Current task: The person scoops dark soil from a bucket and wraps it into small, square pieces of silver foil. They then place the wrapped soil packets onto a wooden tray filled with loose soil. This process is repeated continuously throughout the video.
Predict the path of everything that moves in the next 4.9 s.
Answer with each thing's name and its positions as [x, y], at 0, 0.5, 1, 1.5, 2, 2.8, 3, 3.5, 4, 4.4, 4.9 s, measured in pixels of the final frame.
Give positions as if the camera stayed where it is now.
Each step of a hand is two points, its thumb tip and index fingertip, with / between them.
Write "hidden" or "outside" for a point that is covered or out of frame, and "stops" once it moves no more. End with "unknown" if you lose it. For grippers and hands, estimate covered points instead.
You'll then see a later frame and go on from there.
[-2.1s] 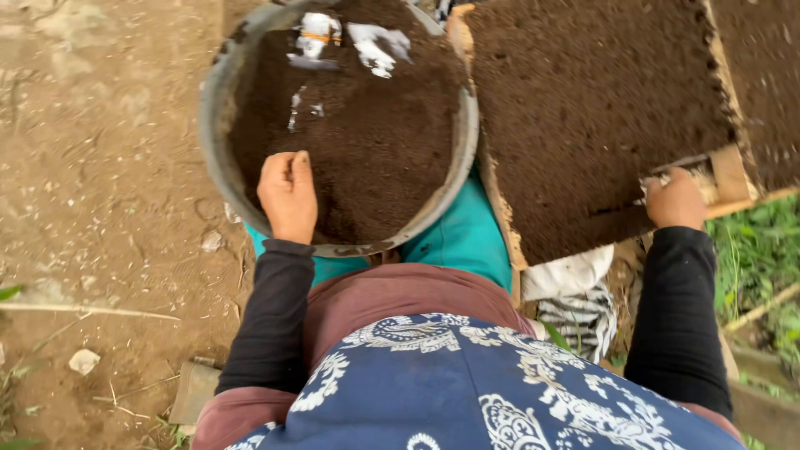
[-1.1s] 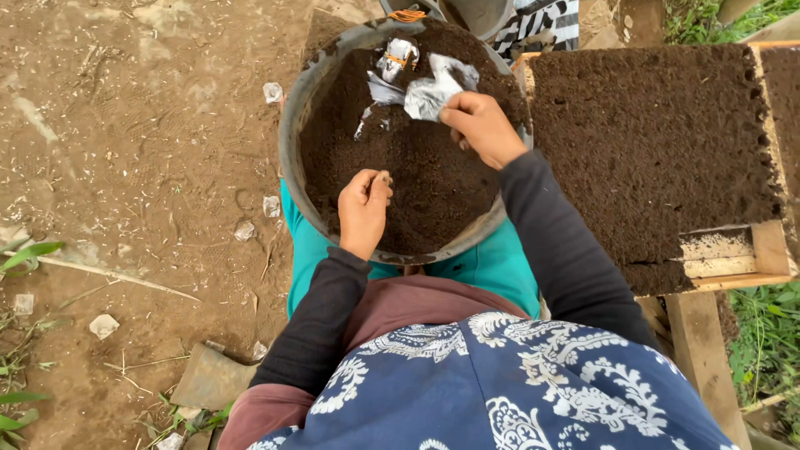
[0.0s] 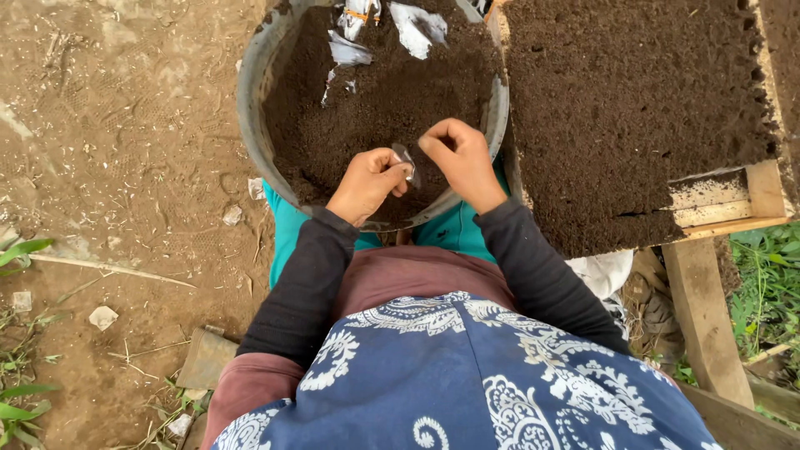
small silver foil pouch: [405, 165] [403, 166] [345, 143] [393, 152] [391, 145] [371, 151] [370, 157] [371, 159] [370, 155] [361, 153] [368, 158]
left hand: [406, 168]/[411, 174] [396, 169]/[394, 142] [323, 129]/[330, 119] [390, 153]/[381, 164] [395, 149]/[392, 123] [356, 117]/[374, 137] [350, 118]/[370, 146] [332, 131]/[359, 142] [338, 125]/[355, 145] [327, 120]/[354, 135] [332, 127]/[356, 136]
right hand: [425, 140]/[422, 141] [408, 160]/[403, 158] [346, 169]/[348, 139] [404, 76]/[415, 61] [415, 120]/[411, 102] [417, 148]/[422, 143] [385, 196]/[384, 173] [392, 102]/[397, 81] [399, 152]/[372, 142] [382, 159]/[383, 143] [389, 92]/[400, 75]

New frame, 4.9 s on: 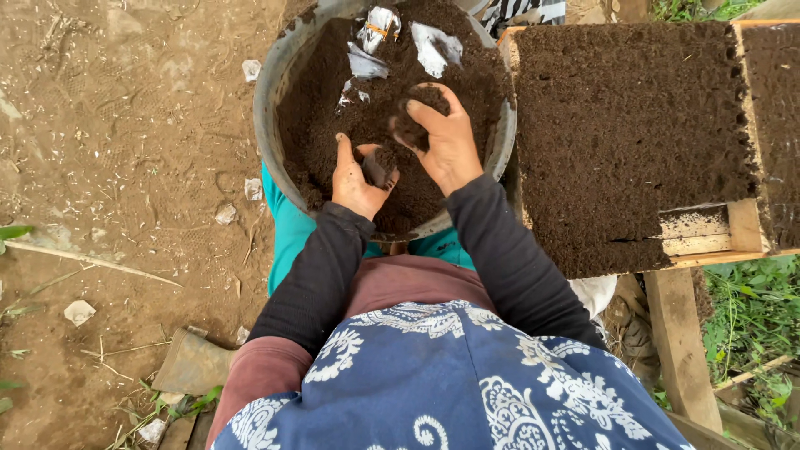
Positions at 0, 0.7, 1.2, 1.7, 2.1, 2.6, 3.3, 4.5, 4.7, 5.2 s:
small silver foil pouch: [379, 166] [403, 146] [729, 214] [685, 211] hidden hidden hidden hidden hidden hidden
small silver foil pouch: hidden hidden hidden hidden hidden [439, 81] [425, 153] [409, 165] [396, 167] [363, 152]
left hand: [346, 133]/[369, 143] [348, 123]/[386, 136] [349, 137]/[349, 142] [362, 144]/[362, 144] [358, 148]/[358, 148] [360, 151]/[368, 154] [415, 156]/[415, 161] [405, 168]/[405, 167] [390, 154]/[396, 152] [338, 141]/[354, 134]
right hand: [408, 104]/[419, 89] [404, 153]/[414, 133] [713, 213]/[728, 208] [669, 204]/[676, 208] [490, 83]/[493, 81] [461, 83]/[460, 89] [432, 153]/[436, 153] [419, 167]/[416, 159] [388, 182]/[389, 170] [386, 183]/[385, 166]

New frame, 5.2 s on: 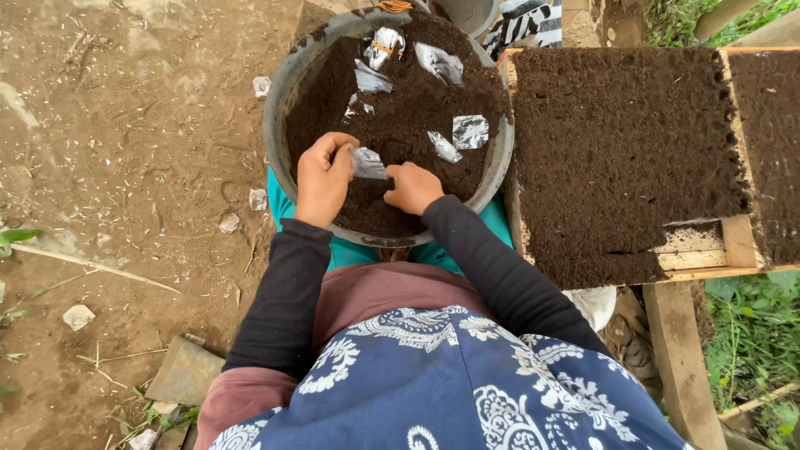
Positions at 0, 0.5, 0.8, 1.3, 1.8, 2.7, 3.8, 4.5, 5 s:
small silver foil pouch: [366, 164] [407, 174] [405, 173] [397, 166] [387, 163] [368, 171] [378, 177] [374, 173] [419, 158]
left hand: [343, 153]/[359, 147] [401, 177]/[407, 171] [404, 176]/[407, 171] [394, 162]/[397, 155] [385, 158]/[396, 151] [351, 143]/[362, 159] [360, 147]/[371, 163] [340, 145]/[365, 162] [363, 138]/[389, 156]
right hand: [388, 196]/[387, 180] [429, 117]/[437, 103] [432, 134]/[434, 113] [435, 179]/[427, 171] [409, 153]/[410, 144] [405, 147]/[402, 133] [405, 183]/[382, 168] [394, 148]/[398, 130] [420, 162]/[427, 147]

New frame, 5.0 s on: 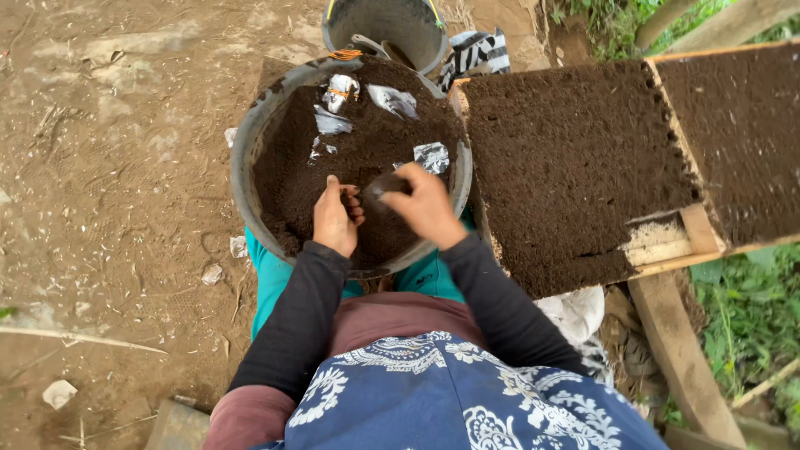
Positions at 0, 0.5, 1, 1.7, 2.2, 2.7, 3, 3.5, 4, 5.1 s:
small silver foil pouch: [384, 191] [685, 220] hidden hidden hidden hidden hidden hidden hidden hidden
small silver foil pouch: [411, 175] [411, 175] [411, 175] [403, 168] [396, 162] [380, 171] [368, 174] [380, 172] [373, 182] [377, 182]
small silver foil pouch: hidden hidden hidden hidden hidden hidden [399, 206] [403, 225] stops
left hand: [329, 178]/[357, 192] [330, 207]/[321, 213] [320, 209]/[315, 212] [322, 208]/[317, 217] [332, 191]/[331, 196] [367, 176]/[371, 179] [367, 189]/[371, 193] [366, 189]/[373, 191] [365, 181]/[369, 183] [372, 198]/[371, 199]
right hand: [385, 195]/[390, 180] [677, 221]/[688, 230] [649, 265]/[637, 249] [394, 188]/[400, 189] [401, 152]/[403, 148] [393, 171]/[393, 173] [410, 187]/[411, 175] [406, 139]/[391, 162] [383, 172]/[382, 157] [385, 165]/[389, 174]

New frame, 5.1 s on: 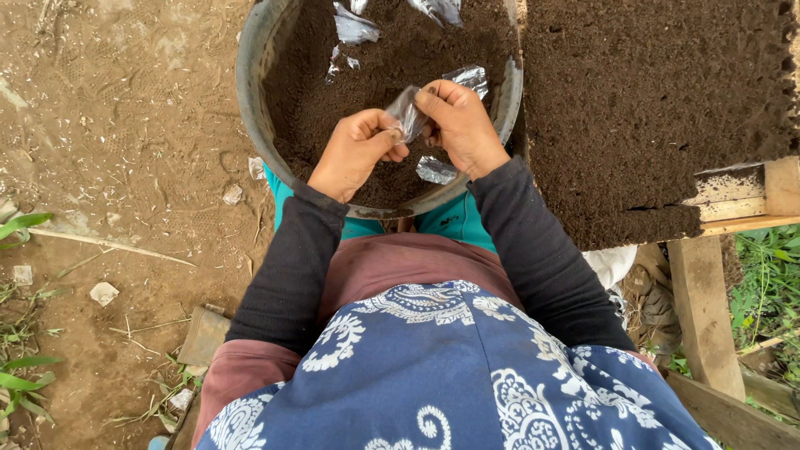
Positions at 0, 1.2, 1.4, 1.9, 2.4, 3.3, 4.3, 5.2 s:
small silver foil pouch: [406, 115] [381, 120] [394, 139] [342, 115] [357, 124] [381, 138] [369, 141] [357, 139]
left hand: [399, 133]/[397, 135] [375, 116]/[386, 123] [391, 137]/[393, 120] [317, 100]/[329, 92] [384, 137]/[366, 140] [355, 102]/[369, 112] [318, 111]/[360, 123] [328, 96]/[356, 120]
right hand: [417, 93]/[421, 105] [386, 135]/[384, 109] [402, 138]/[395, 134] [370, 164]/[373, 126] [404, 55]/[460, 70] [394, 148]/[386, 137] [386, 75]/[394, 53] [370, 171]/[356, 150]

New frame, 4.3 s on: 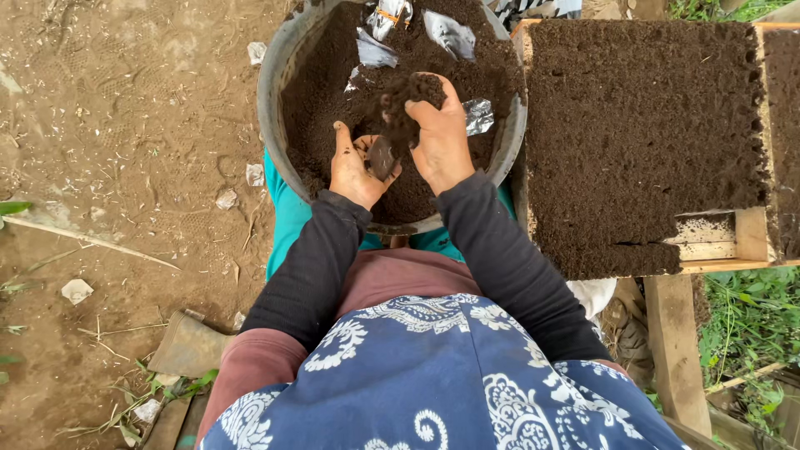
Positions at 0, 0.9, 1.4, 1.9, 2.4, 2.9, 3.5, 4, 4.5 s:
small silver foil pouch: [381, 157] [372, 155] [377, 153] [561, 155] [698, 224] hidden hidden hidden hidden
small silver foil pouch: [437, 182] [437, 182] [437, 182] [437, 182] [437, 182] [437, 182] [426, 161] [416, 141] [396, 150]
left hand: [336, 125]/[374, 140] [350, 112]/[373, 137] [333, 120]/[369, 123] [401, 123]/[411, 132] [402, 136]/[386, 144] [399, 131]/[400, 135] [349, 121]/[360, 128] [414, 153]/[420, 151] [403, 140]/[411, 149]
right hand: [407, 99]/[416, 79] [377, 186]/[365, 165] [395, 113]/[404, 101] [551, 161]/[563, 157] [699, 226]/[710, 232] [690, 187]/[685, 179] [400, 157]/[396, 141] [439, 121]/[438, 127] [424, 150]/[419, 138]

